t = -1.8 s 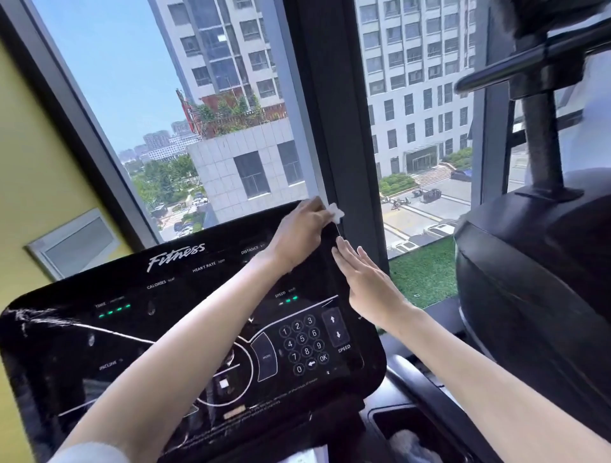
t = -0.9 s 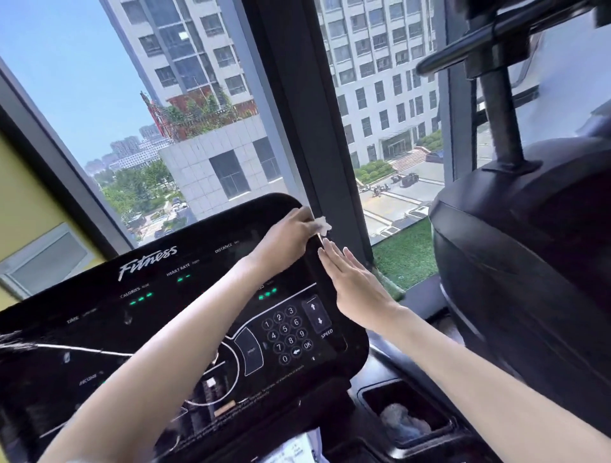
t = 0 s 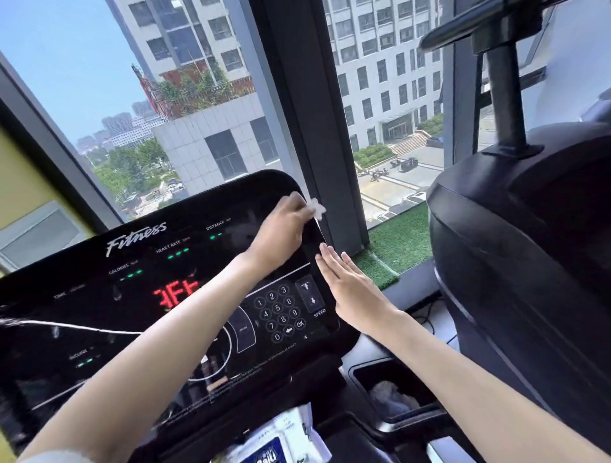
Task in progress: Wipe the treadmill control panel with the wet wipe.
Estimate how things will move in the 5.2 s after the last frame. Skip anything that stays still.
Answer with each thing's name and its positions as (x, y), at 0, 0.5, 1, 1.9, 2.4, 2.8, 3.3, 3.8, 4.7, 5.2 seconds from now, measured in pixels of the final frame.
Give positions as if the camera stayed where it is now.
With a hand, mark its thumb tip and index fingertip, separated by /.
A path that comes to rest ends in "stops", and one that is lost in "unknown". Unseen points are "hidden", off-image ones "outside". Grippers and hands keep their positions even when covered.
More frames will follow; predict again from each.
white wet wipe: (315, 207) (311, 210) (317, 221) (318, 220) (345, 280) (354, 301) (339, 270) (357, 350) (333, 340) (240, 401)
left hand: (298, 219)/(313, 214) (299, 217)/(307, 219) (299, 234)/(314, 229) (301, 239)/(315, 231) (322, 294)/(340, 280) (328, 311)/(351, 300) (321, 291)/(337, 277) (336, 352)/(358, 347) (313, 344)/(333, 334) (224, 403)/(243, 393)
right hand: (339, 289)/(319, 246) (339, 290)/(318, 247) (365, 326)/(333, 281) (364, 325)/(334, 283) (373, 326)/(342, 304) (365, 323)/(365, 304) (380, 331)/(364, 294) (370, 297)/(360, 290) (366, 320)/(358, 304) (273, 397)/(248, 380)

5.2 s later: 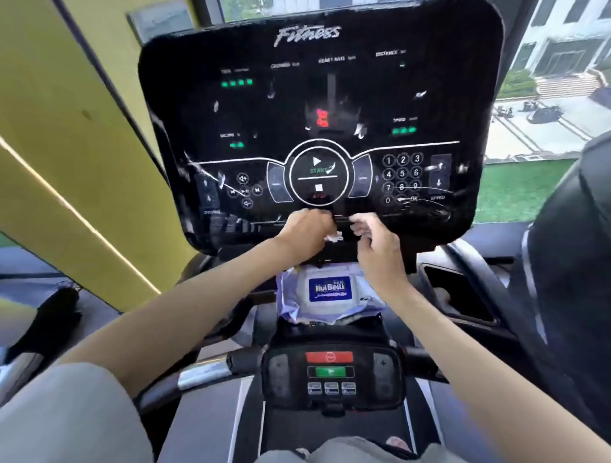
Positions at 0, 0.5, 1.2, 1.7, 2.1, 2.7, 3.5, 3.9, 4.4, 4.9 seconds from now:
white wet wipe: (333, 236) (251, 234) (207, 246) (174, 224) (215, 191) (239, 162) (173, 73) (219, 79) (210, 72) (165, 76)
left hand: (321, 231)/(336, 232) (239, 225)/(254, 228) (192, 241)/(208, 242) (168, 221)/(175, 214) (203, 177)/(213, 175) (235, 162)/(241, 162) (187, 97)/(169, 70) (211, 102)/(216, 74) (206, 115)/(209, 69) (180, 119)/(172, 74)
right hand: (368, 243)/(350, 221) (282, 248)/(259, 247) (258, 248)/(243, 236) (244, 234)/(233, 230) (231, 178)/(229, 174) (239, 179)/(234, 173) (293, 151)/(285, 102) (301, 140)/(292, 108) (299, 134)/(291, 105) (299, 130)/(290, 105)

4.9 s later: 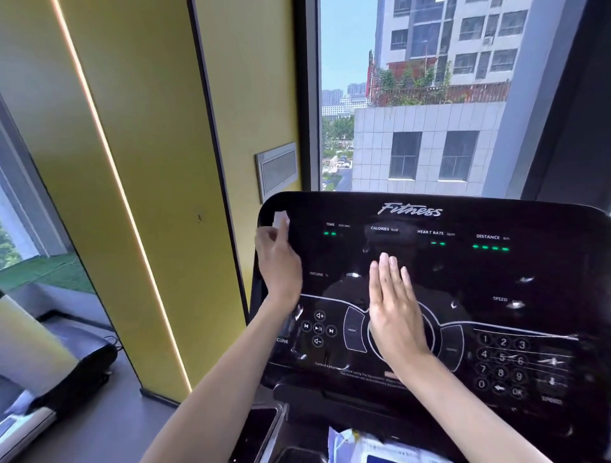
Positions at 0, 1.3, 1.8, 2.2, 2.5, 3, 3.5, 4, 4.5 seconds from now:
white wet wipe: (281, 220) (355, 234) (317, 218) (368, 238) (385, 245) (349, 220) (434, 250) (423, 227) (416, 215)
left hand: (281, 252)/(286, 219) (336, 250)/(351, 225) (314, 242)/(318, 211) (350, 265)/(372, 234) (364, 264)/(382, 238) (338, 256)/(350, 217) (397, 268)/(429, 240) (406, 260)/(429, 225) (395, 245)/(419, 213)
right hand: (393, 291)/(384, 263) (393, 293)/(384, 259) (398, 294)/(383, 262) (425, 308)/(399, 255) (472, 325)/(465, 266) (478, 330)/(463, 272) (476, 335)/(463, 273) stops

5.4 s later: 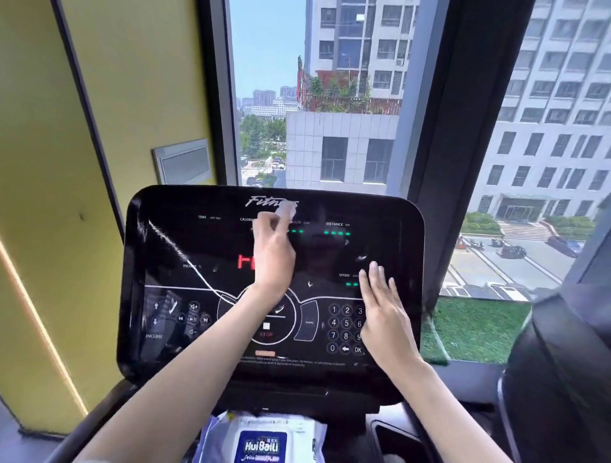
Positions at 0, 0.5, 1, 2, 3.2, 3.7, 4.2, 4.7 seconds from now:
white wet wipe: (286, 209) (355, 243) (384, 245) (386, 253) (170, 223) (137, 242) (212, 260) (180, 252)
left hand: (278, 245)/(291, 208) (321, 256)/(355, 241) (351, 255)/(382, 243) (352, 261)/(384, 252) (165, 240)/(170, 215) (142, 261)/(143, 243) (195, 280)/(209, 256) (186, 277)/(186, 249)
right hand: (379, 326)/(368, 274) (379, 328)/(368, 274) (373, 325)/(366, 271) (375, 344)/(374, 294) (296, 324)/(288, 274) (302, 326)/(290, 278) (300, 326)/(289, 278) (303, 320)/(289, 277)

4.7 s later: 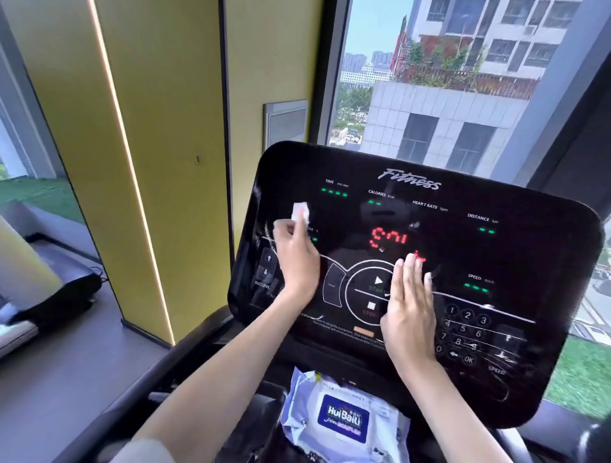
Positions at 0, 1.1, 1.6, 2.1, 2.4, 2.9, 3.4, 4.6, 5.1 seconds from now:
white wet wipe: (301, 212) (377, 241) (360, 205) (403, 252) (414, 245) (398, 212) (436, 252) (410, 237) (467, 269)
left hand: (302, 238)/(307, 211) (348, 259)/(379, 234) (335, 223)/(359, 200) (372, 266)/(407, 243) (382, 257)/(415, 236) (368, 243)/(398, 209) (394, 268)/(437, 244) (405, 261)/(412, 233) (437, 285)/(468, 268)
right hand: (412, 311)/(407, 263) (412, 309)/(407, 263) (409, 305)/(409, 263) (422, 319)/(414, 261) (460, 342)/(465, 286) (461, 345)/(463, 288) (456, 343)/(461, 287) (482, 358)/(490, 298) (494, 368)/(510, 311)

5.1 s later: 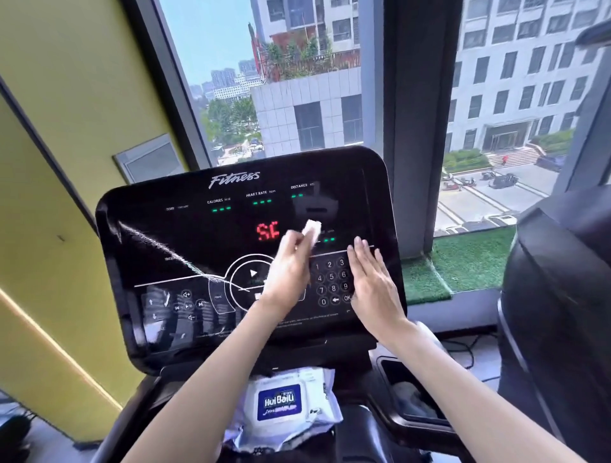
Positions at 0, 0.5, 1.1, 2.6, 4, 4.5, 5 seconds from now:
white wet wipe: (312, 230) (294, 207) (363, 207) (157, 286) (202, 288) (173, 263) (200, 294)
left hand: (299, 253)/(311, 229) (294, 232)/(294, 208) (334, 228)/(361, 205) (152, 320)/(156, 284) (177, 316)/(196, 285) (162, 297)/(175, 264) (178, 319)/(201, 292)
right hand: (364, 295)/(354, 246) (366, 295)/(355, 249) (383, 298)/(378, 252) (258, 368)/(233, 323) (262, 354)/(237, 320) (260, 355)/(238, 321) (257, 357)/(236, 321)

